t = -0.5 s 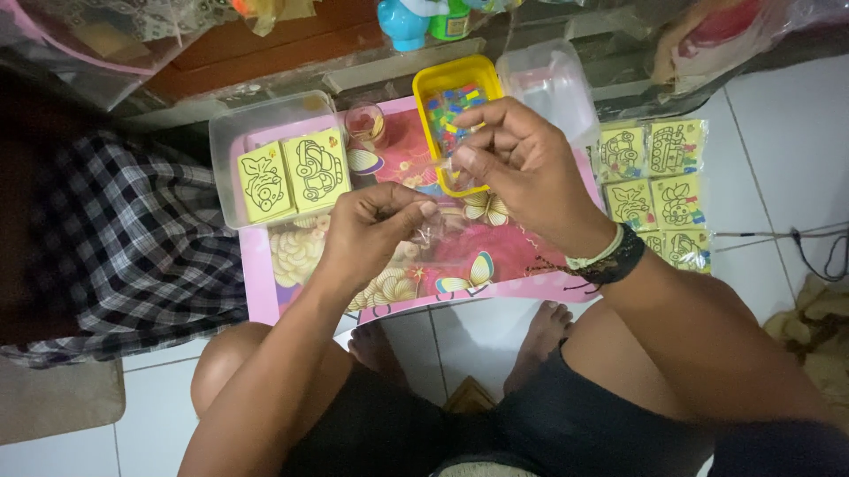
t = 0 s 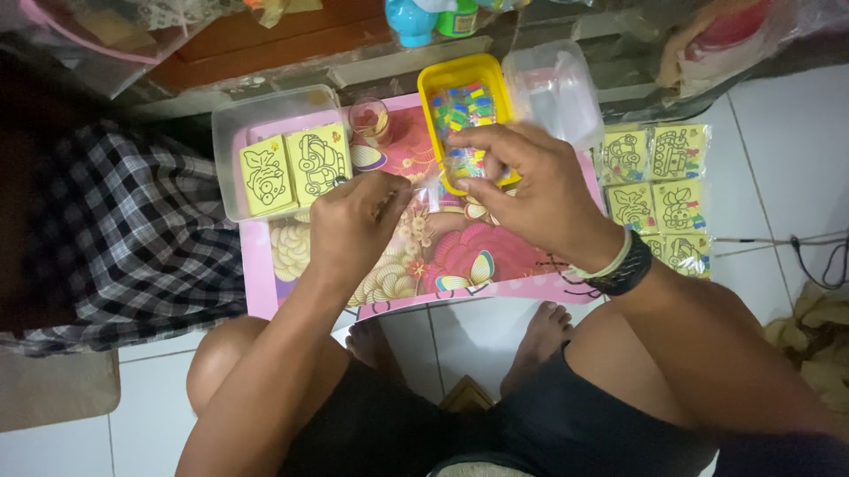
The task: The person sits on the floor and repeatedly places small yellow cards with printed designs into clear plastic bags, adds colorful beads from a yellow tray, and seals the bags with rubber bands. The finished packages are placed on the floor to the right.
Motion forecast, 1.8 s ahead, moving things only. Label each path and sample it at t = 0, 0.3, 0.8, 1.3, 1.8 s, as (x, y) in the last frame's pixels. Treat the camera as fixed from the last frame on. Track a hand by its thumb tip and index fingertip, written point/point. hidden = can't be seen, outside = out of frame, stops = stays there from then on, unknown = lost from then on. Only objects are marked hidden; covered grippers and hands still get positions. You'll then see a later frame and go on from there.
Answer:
small clear plastic bag: (431, 193) (420, 218) (410, 221) (422, 202) (381, 240)
left hand: (411, 193)/(407, 190) (397, 183)/(391, 194) (401, 251)/(385, 124) (402, 190)/(376, 122) (374, 238)/(375, 227)
right hand: (459, 189)/(447, 143) (430, 242)/(412, 191) (444, 225)/(433, 220) (443, 220)/(440, 195) (387, 228)/(383, 226)

